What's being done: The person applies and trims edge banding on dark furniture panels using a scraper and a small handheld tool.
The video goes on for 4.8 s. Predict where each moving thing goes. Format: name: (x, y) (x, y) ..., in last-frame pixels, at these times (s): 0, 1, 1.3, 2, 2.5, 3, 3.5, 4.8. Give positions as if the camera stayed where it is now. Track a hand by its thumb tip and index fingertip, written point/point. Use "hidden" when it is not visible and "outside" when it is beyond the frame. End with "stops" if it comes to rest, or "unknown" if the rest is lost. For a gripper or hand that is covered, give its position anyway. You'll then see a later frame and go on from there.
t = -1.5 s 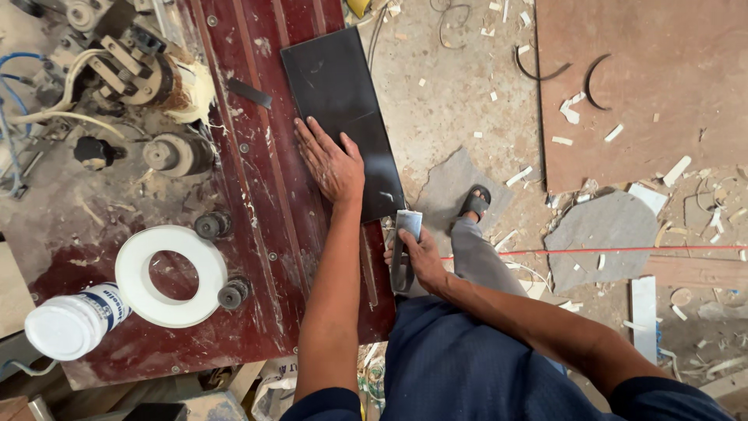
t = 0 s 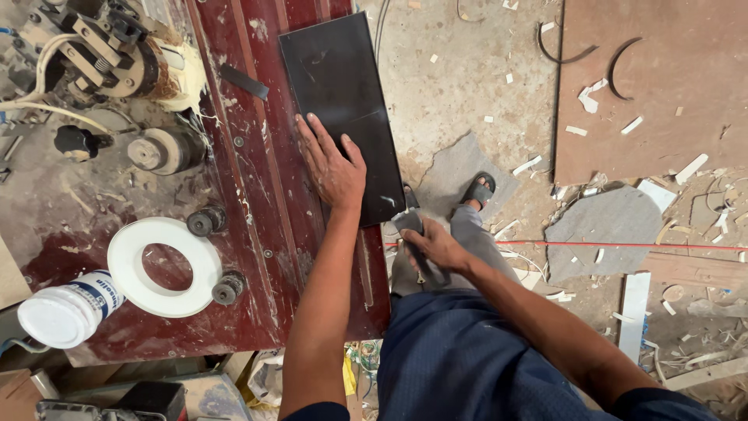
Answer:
flat metal scraper blade: (420, 247) (432, 225) (430, 225) (423, 229) (426, 221) (420, 224) (416, 224) (395, 143)
left hand: (341, 136)/(308, 115) (341, 128)/(304, 109) (340, 128)/(304, 108) (340, 131)/(305, 112) (339, 129)/(302, 111) (331, 112)/(293, 97) (332, 109)/(293, 96) (328, 106)/(290, 93)
right hand: (403, 230)/(405, 236) (418, 235)/(431, 195) (417, 237)/(429, 216) (415, 246)/(409, 208) (414, 233)/(427, 195) (407, 234)/(414, 198) (407, 232)/(412, 197) (387, 155)/(389, 119)

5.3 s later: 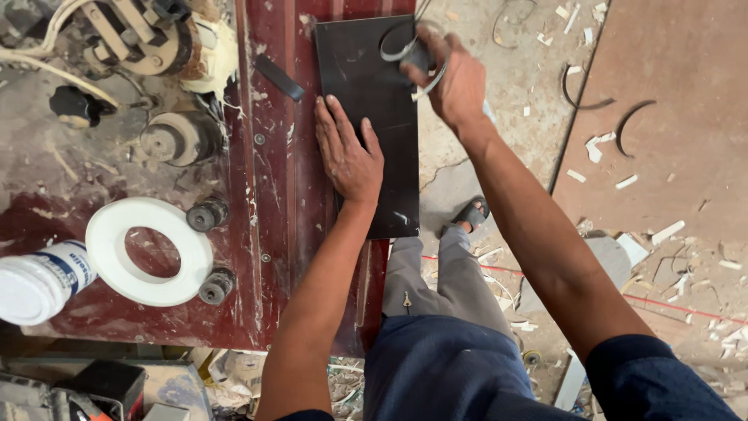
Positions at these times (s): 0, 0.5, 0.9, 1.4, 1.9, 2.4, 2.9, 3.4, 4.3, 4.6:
flat metal scraper blade: (421, 58) (512, 106) (434, 29) (417, 26) (416, 33) (437, 263) (431, 48) (424, 74) (423, 34) (418, 28)
curled dark edge banding strip: (400, 55) (375, 14) outside stops
left hand: (364, 119)/(327, 97) (360, 126)/(325, 105) (360, 125)/(326, 104) (360, 127)/(323, 105) stops
right hand: (403, 68)/(420, 29) (513, 49)/(513, 64) (418, 26)/(426, 37) (402, 26)/(422, 29) (403, 33)/(424, 35) (435, 272)/(431, 267) (411, 39)/(428, 49) (409, 67)/(429, 78) (409, 34)/(433, 33) (402, 26)/(426, 22)

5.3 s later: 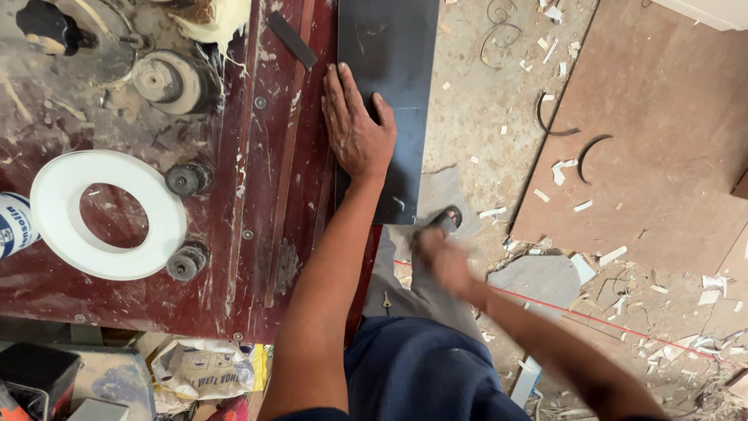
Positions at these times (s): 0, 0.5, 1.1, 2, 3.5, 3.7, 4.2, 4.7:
flat metal scraper blade: (423, 243) (451, 287) (401, 269) (398, 265) (437, 247) (430, 240) (424, 230) (427, 202)
right hand: (432, 249)/(432, 245) (426, 277)/(446, 240) (408, 242)/(400, 245) (406, 234)/(400, 236) (419, 251)/(455, 220) (414, 244)/(443, 216) (411, 236)/(438, 208) (416, 200)/(435, 168)

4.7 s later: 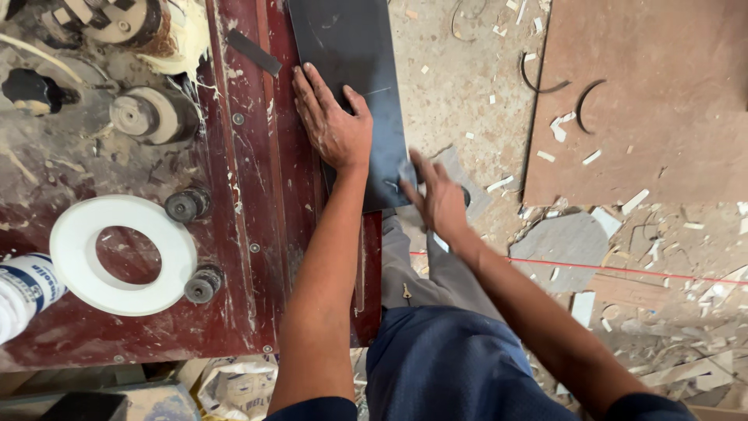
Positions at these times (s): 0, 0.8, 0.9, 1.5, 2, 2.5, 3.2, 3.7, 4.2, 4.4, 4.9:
flat metal scraper blade: (414, 185) (400, 110) (406, 144) (422, 9) (435, 133) (441, 150) (473, 172) (572, 93) outside outside (414, 92)
left hand: (344, 86)/(302, 62) (342, 85)/(303, 59) (344, 84)/(305, 58) (343, 79)/(302, 53) (353, 98)/(352, 82) (390, 152)/(396, 152) (454, 158)/(452, 144) (391, 149)/(387, 153) (360, 104)/(319, 76) stops
right hand: (403, 184)/(415, 150) (388, 114)/(403, 80) (391, 140)/(408, 104) (398, 8)/outside (419, 152)/(444, 107) (426, 165)/(447, 120) (459, 191)/(471, 142) (554, 83)/(566, 45) outside outside (402, 91)/(417, 93)

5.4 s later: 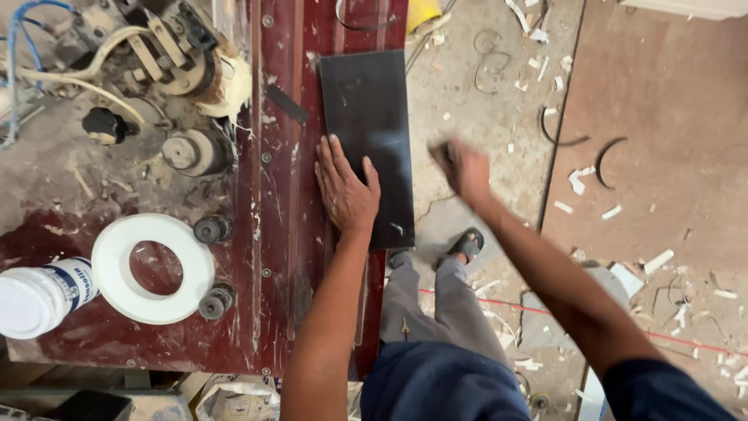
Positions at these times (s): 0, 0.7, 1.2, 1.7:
flat metal scraper blade: (446, 153) (407, 82) (444, 299) (424, 258)
right hand: (431, 151)/(441, 149) (398, 78)/(413, 79) (444, 301)/(433, 290) (413, 256)/(416, 250)

